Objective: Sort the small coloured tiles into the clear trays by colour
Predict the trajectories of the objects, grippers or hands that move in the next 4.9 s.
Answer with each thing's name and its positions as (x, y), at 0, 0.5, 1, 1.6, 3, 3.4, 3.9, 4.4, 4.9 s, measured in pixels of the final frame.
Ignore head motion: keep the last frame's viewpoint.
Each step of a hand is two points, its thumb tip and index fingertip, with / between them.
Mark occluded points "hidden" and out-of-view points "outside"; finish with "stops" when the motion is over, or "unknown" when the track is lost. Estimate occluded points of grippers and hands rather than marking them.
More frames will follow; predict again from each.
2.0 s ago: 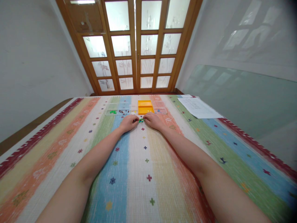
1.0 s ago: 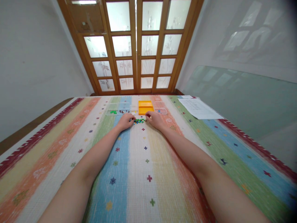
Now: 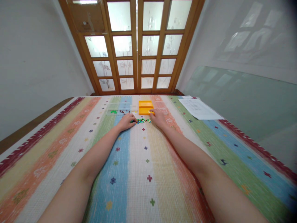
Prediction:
small dark tile: hidden (135, 118) (133, 114) (129, 113) hidden hidden hidden hidden hidden
small dark tile: hidden hidden hidden hidden hidden (134, 123) (131, 115) (126, 111) hidden
left hand: (136, 123)/(137, 123) (135, 119)/(136, 120) (132, 116)/(133, 116) (128, 116)/(131, 111) (128, 127)/(132, 126) (133, 126)/(133, 126) (131, 116)/(132, 115) (127, 111)/(127, 110) (131, 109)/(132, 109)

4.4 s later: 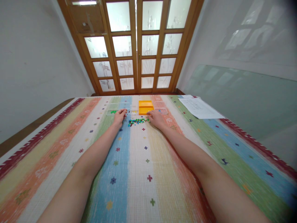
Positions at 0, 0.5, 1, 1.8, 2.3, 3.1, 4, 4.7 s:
small dark tile: hidden hidden hidden hidden (138, 120) (132, 113) hidden hidden
left hand: (127, 111)/(127, 110) (131, 109)/(132, 109) (134, 115)/(135, 115) (136, 121)/(137, 121) (137, 121)/(138, 122) (131, 115)/(133, 114) (136, 120)/(139, 120) (138, 121)/(141, 119)

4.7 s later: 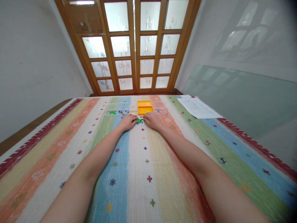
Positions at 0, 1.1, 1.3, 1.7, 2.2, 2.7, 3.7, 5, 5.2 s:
small dark tile: hidden hidden hidden hidden hidden (131, 119) (128, 113) hidden hidden
left hand: (137, 122)/(140, 120) (129, 116)/(132, 115) (130, 119)/(132, 119) (130, 121)/(131, 121) (130, 122)/(132, 122) (131, 121)/(132, 122) (129, 114)/(131, 111) (137, 121)/(140, 121) (138, 122)/(140, 122)

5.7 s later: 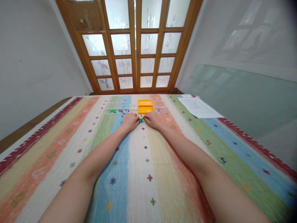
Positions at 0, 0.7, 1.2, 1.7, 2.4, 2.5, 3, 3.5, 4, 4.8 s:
small dark tile: hidden hidden hidden (136, 113) (130, 111) hidden hidden hidden hidden hidden
left hand: (139, 121)/(139, 121) (140, 121)/(140, 121) (140, 120)/(140, 121) (136, 113)/(137, 114) (130, 112)/(132, 108) (130, 113)/(131, 109) (138, 119)/(139, 119) (137, 117)/(139, 119) (132, 113)/(135, 111) (135, 121)/(137, 121)

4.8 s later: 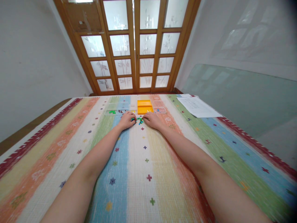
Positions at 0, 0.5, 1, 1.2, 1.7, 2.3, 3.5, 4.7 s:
left hand: (135, 121)/(137, 121) (136, 121)/(136, 122) (132, 115)/(133, 115) (130, 114)/(131, 113) (130, 112)/(130, 113) (131, 112)/(131, 109) (138, 123)/(139, 117) (142, 127)/(145, 121)

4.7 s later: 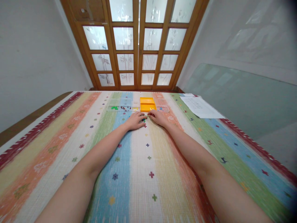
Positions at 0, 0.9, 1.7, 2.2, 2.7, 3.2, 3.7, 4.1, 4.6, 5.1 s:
small white tile: hidden hidden hidden hidden hidden (147, 114) (153, 108) hidden hidden hidden
left hand: (145, 124)/(148, 119) (142, 119)/(145, 119) (141, 118)/(143, 118) (141, 118)/(143, 118) (141, 118)/(143, 118) (141, 118)/(143, 118) (140, 118)/(143, 118) (140, 118)/(143, 118) (143, 119)/(146, 118) (149, 125)/(153, 123)
right hand: (151, 116)/(148, 116) (151, 115)/(148, 116) (149, 116)/(148, 117) (149, 117)/(148, 118) (147, 117)/(147, 118) (148, 114)/(147, 116) (154, 109)/(153, 108) stops

